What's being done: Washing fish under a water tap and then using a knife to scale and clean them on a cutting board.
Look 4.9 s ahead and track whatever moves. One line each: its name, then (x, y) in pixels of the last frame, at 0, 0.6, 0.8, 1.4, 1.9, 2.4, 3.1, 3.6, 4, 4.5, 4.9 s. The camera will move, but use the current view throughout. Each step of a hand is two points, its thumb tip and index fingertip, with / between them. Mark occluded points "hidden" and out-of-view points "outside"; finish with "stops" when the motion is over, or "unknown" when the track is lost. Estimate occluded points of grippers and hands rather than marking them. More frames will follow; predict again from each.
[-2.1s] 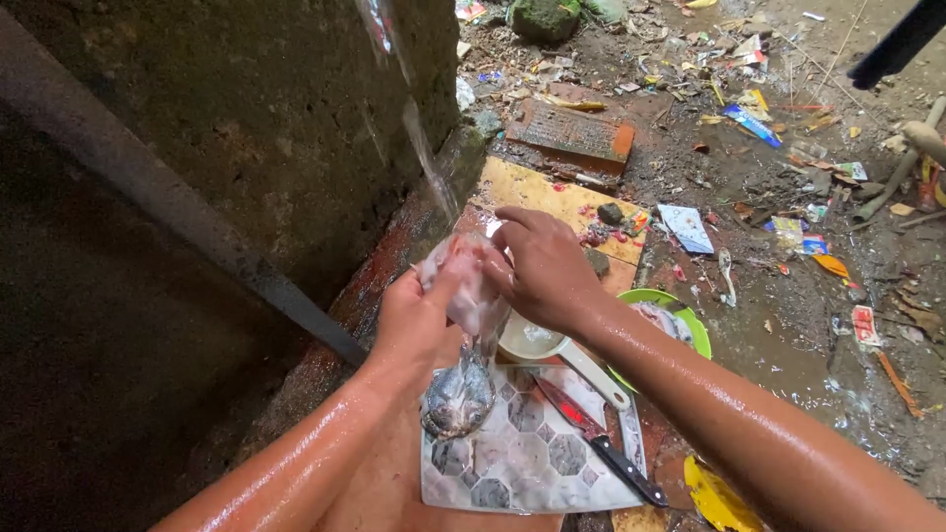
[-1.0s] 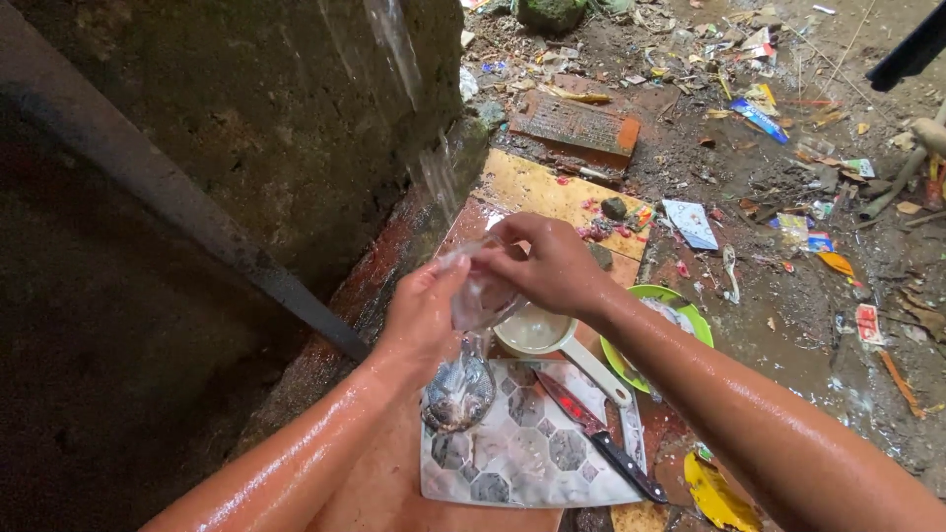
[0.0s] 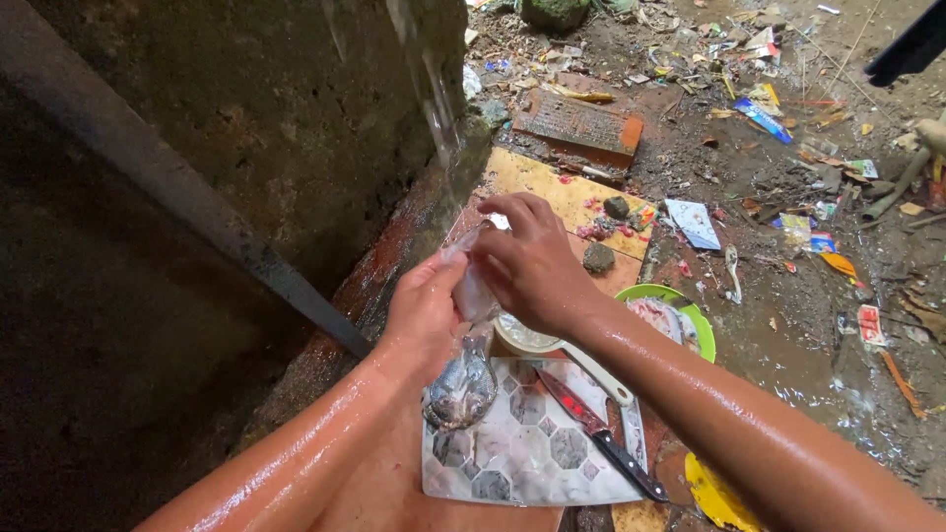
pale skinned, gutted fish: (471, 281) (472, 279) (476, 275) (462, 273) (457, 286) (455, 278) (453, 271) (458, 279) (467, 287) (471, 288) (483, 306)
left hand: (462, 256)/(483, 253) (458, 251)/(480, 251) (455, 252)/(474, 253) (431, 253)/(451, 255) (460, 257)/(454, 252) (441, 252)/(436, 260) (444, 245)/(435, 247) (449, 253)/(456, 252) (453, 249)/(467, 260) (453, 243)/(481, 258) (467, 257)/(498, 272)
right hand: (481, 262)/(479, 258) (471, 264)/(482, 253) (490, 225)/(496, 229) (482, 255)/(490, 236) (468, 260)/(469, 242) (469, 268)/(466, 234) (470, 251)/(460, 225) (477, 257)/(470, 231) (483, 264)/(487, 252) (486, 260)/(491, 248) (483, 265)/(485, 261)

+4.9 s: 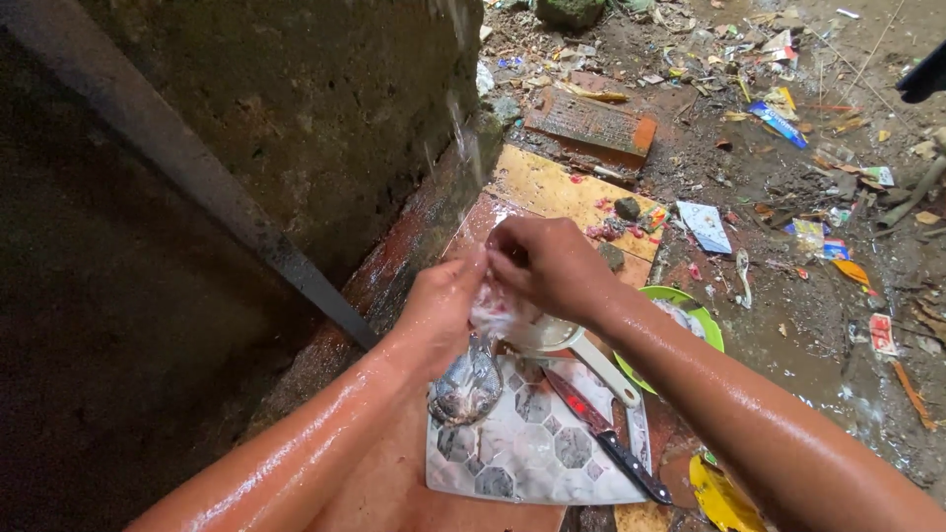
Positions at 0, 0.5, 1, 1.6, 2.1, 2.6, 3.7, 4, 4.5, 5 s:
pale skinned, gutted fish: (492, 301) (494, 286) (495, 282) (487, 294) (492, 289) (494, 284) (491, 277) (498, 274) (492, 263) (484, 257)
left hand: (477, 252)/(508, 269) (480, 262)/(487, 242) (477, 260)/(477, 241) (471, 253)/(475, 245) (483, 252)/(481, 241) (485, 261)/(479, 242) (476, 251)/(470, 232) (483, 277)/(475, 233) (472, 267)/(464, 231) (470, 251)/(461, 226)
right hand: (493, 260)/(495, 257) (502, 269)/(493, 246) (503, 260)/(505, 239) (489, 278)/(486, 252) (490, 260)/(490, 243) (485, 262)/(487, 251) (496, 276)/(488, 225) (511, 282)/(498, 229) (516, 275)/(503, 248) (510, 258)/(506, 238)

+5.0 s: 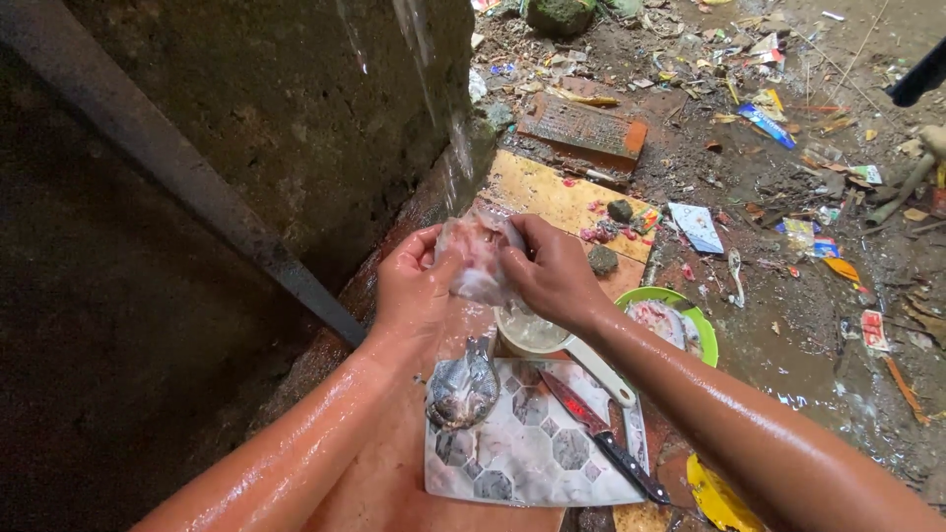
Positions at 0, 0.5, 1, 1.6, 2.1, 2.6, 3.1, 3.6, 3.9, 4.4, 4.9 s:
pale skinned, gutted fish: (477, 259) (462, 280) (455, 279) (477, 258) (489, 267) (502, 256) (485, 250) (434, 241) (416, 220) (431, 218) (466, 183)
left hand: (463, 252)/(454, 228) (431, 228)/(440, 244) (444, 257)/(442, 255) (469, 242)/(466, 240) (477, 253)/(474, 253) (491, 235)/(487, 243) (477, 224)/(469, 219) (436, 226)/(430, 216) (396, 208)/(398, 192) (414, 201)/(418, 183) (458, 165)/(456, 151)
right hand: (502, 259)/(499, 240) (481, 283)/(479, 267) (471, 273)/(465, 266) (493, 252)/(481, 240) (501, 260)/(493, 248) (519, 250)/(509, 238) (501, 239)/(493, 226) (447, 221)/(465, 209) (437, 201)/(458, 196) (453, 221)/(470, 198) (487, 164)/(490, 163)

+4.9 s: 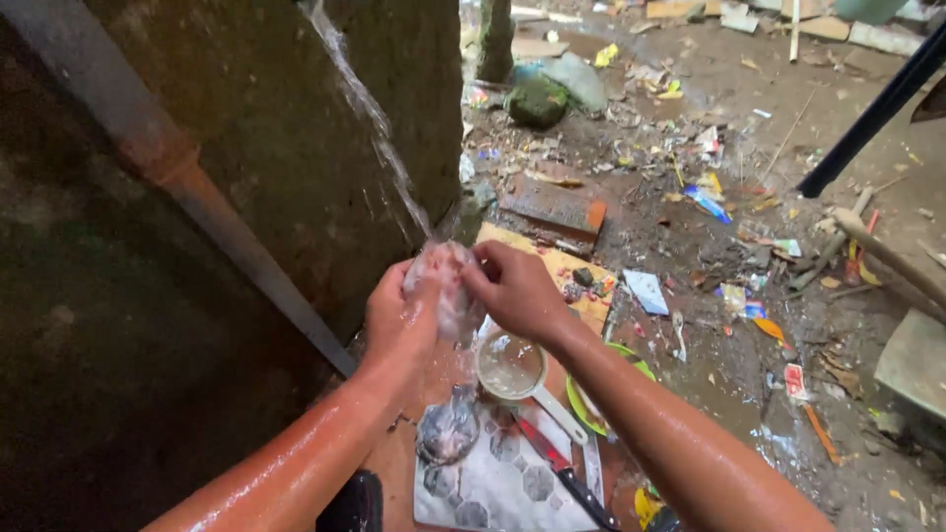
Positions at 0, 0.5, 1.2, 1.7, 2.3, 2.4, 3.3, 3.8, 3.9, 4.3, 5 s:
pale skinned, gutted fish: (445, 285) (438, 326) (452, 320) (443, 322) (453, 312) (452, 314) (450, 324) (446, 328) (448, 332) (446, 321) (450, 328)
left hand: (439, 276)/(439, 263) (423, 317)/(431, 314) (438, 300)/(452, 305) (417, 291)/(439, 304) (445, 296)/(447, 284) (443, 298)/(449, 288) (437, 312)/(443, 295) (433, 314)/(446, 302) (426, 306)/(446, 308) (436, 301)/(439, 297) (440, 309)/(445, 304)
right hand: (459, 273)/(464, 267) (454, 311)/(453, 311) (457, 303)/(464, 300) (461, 307)/(450, 296) (469, 301)/(466, 280) (471, 303)/(468, 280) (467, 299)/(459, 294) (460, 298)/(456, 293) (457, 293)/(456, 293) (451, 282)/(456, 286) (450, 299)/(452, 301)

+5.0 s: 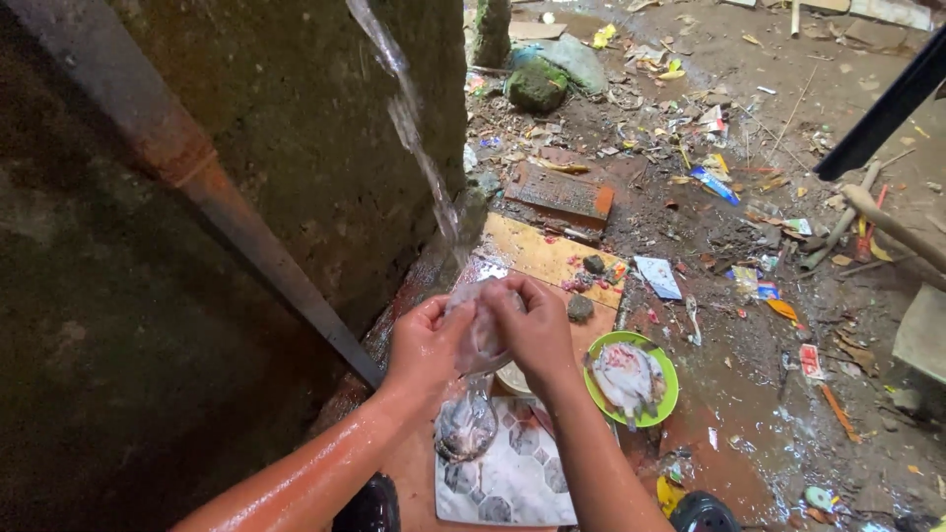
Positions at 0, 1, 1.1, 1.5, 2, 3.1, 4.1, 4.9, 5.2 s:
pale skinned, gutted fish: (479, 327) (465, 328) (467, 329) (468, 330) (459, 304) (460, 307) (459, 308) (445, 310) (453, 309)
left hand: (469, 307)/(472, 301) (450, 303)/(454, 299) (456, 305)/(460, 299) (472, 314)/(465, 303) (439, 296)/(440, 287) (465, 321)/(464, 310) (460, 315)/(463, 301) (445, 318)/(442, 300) (452, 318)/(454, 300)
right hand: (478, 296)/(479, 298) (467, 292)/(473, 297) (464, 297)/(471, 302) (465, 309)/(479, 311) (475, 313)/(484, 293) (478, 314)/(484, 288) (480, 305)/(486, 295) (475, 318)/(478, 318) (469, 313)/(471, 305)

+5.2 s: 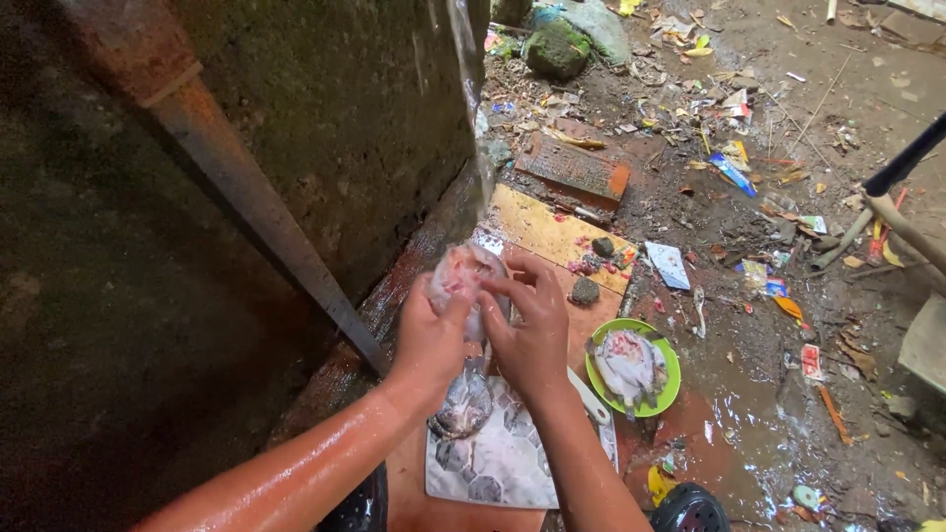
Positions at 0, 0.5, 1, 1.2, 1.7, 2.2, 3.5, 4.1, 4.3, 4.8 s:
pale skinned, gutted fish: (467, 287) (455, 285) (465, 295) (467, 298) (470, 298) (479, 305) (456, 278) (447, 274) (462, 281) (480, 319)
left hand: (467, 297)/(468, 277) (449, 286)/(443, 272) (464, 302)/(464, 286) (467, 304)/(464, 292) (466, 305)/(463, 292) (482, 310)/(473, 295) (464, 304)/(448, 270) (460, 278)/(444, 258) (463, 296)/(457, 271) (477, 336)/(483, 303)
right hand: (484, 293)/(487, 284) (494, 296)/(496, 279) (492, 300)/(494, 298) (503, 298)/(503, 293) (489, 289)/(499, 278) (494, 294)/(498, 280) (484, 311)/(494, 285) (486, 323)/(497, 274) (486, 308)/(502, 275) (496, 300)/(499, 299)

